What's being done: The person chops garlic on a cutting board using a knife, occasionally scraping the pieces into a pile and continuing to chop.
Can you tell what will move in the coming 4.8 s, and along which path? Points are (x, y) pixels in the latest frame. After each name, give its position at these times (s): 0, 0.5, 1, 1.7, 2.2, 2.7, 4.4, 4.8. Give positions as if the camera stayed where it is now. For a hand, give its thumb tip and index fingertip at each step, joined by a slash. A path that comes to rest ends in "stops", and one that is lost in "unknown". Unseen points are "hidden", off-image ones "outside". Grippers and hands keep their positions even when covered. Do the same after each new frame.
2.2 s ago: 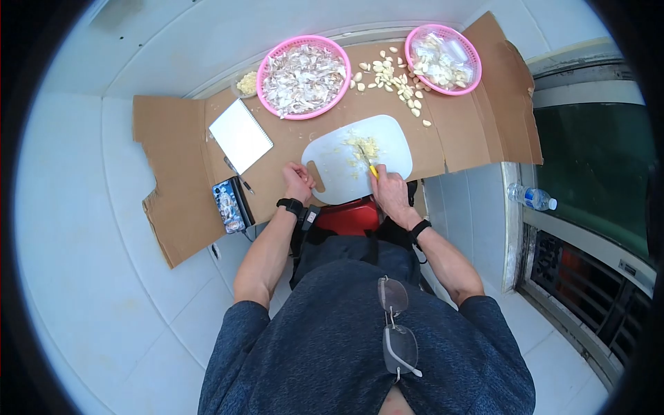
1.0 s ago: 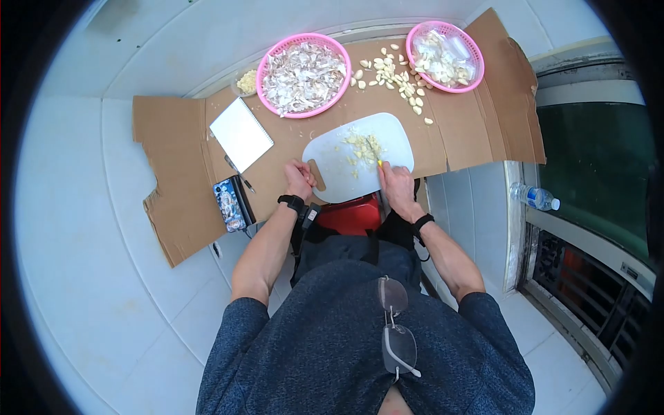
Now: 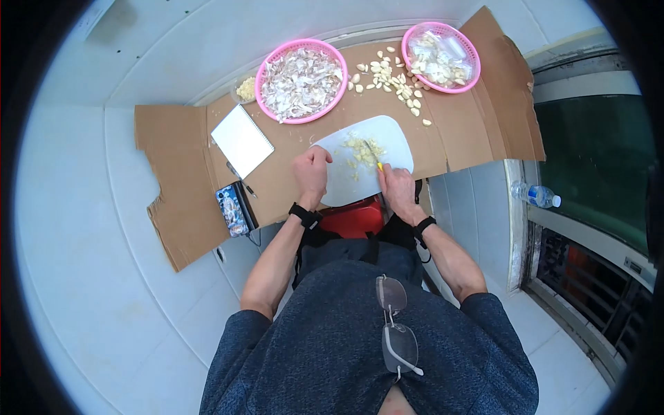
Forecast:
small knife with yellow handle: (378, 163) (376, 166) (377, 163) (369, 161) (363, 159) (359, 163) (371, 172) (376, 170)
left hand: (321, 153)/(330, 160) (329, 157)/(336, 158) (321, 165)/(331, 170) stops
right hand: (380, 171)/(386, 173) (379, 174)/(385, 176) (379, 172)/(384, 173) (371, 171)/(376, 171) (365, 168)/(371, 170) (360, 172)/(367, 172) (373, 182)/(379, 183) (378, 179)/(384, 180)

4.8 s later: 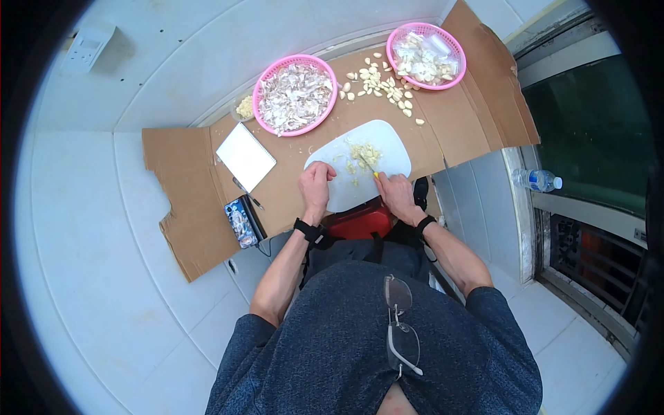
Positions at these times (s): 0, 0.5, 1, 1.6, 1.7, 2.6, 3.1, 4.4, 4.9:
small knife with yellow handle: (373, 172) (378, 173) (380, 171) (382, 169) (382, 168) (385, 166) (380, 161) (393, 164) (389, 165)
right hand: (376, 181)/(382, 181) (380, 181)/(386, 182) (381, 178)/(387, 179) (383, 178)/(389, 177) (383, 178)/(389, 177) (385, 176)/(392, 177) (381, 170)/(388, 171) (392, 173)/(399, 175) (389, 174)/(396, 176)

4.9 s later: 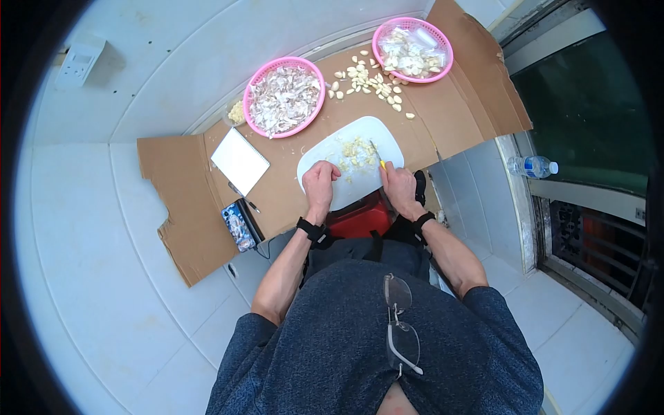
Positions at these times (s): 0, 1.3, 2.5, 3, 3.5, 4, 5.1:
left hand: (329, 166)/(337, 175) (329, 167)/(338, 177) (326, 171)/(335, 179) (330, 168)/(338, 176) (329, 169)/(337, 177) (326, 172)/(334, 181) (344, 226)/(363, 217)

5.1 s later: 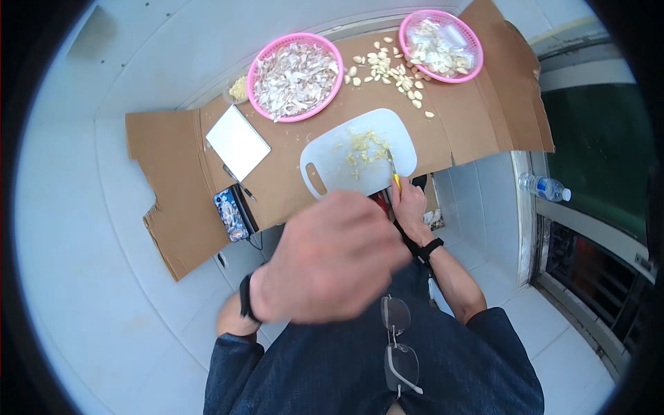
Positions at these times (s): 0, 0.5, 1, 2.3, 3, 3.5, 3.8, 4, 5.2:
small knife with yellow handle: (395, 174) (393, 171) (376, 174) (365, 174) (362, 171) (362, 169) (365, 169) (368, 168) (371, 164)
left hand: (373, 258)/(398, 253) (359, 358)/(360, 327) (303, 330)/(316, 334) (287, 161)/(294, 163) stops
right hand: (393, 183)/(399, 185) (392, 180)/(398, 182) (379, 183)/(384, 183) (369, 184)/(375, 185) (364, 181)/(371, 181) (364, 179)/(372, 180) (367, 178)/(374, 178) (369, 176)/(376, 177) (370, 172)/(378, 173)

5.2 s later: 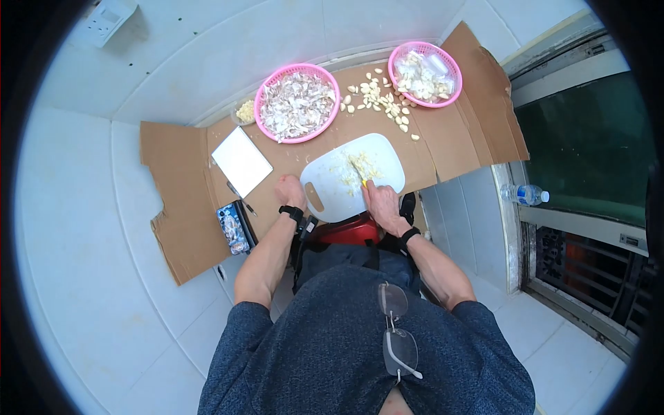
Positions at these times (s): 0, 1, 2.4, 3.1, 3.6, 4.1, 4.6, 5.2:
small knife with yellow handle: (364, 182) (369, 187) (377, 178) (384, 183) (388, 184) (381, 187) stops
right hand: (363, 189)/(370, 190) (371, 196)/(377, 196) (376, 186)/(382, 187) (383, 190)/(389, 193) (387, 192)/(393, 195) (381, 195)/(387, 196) stops

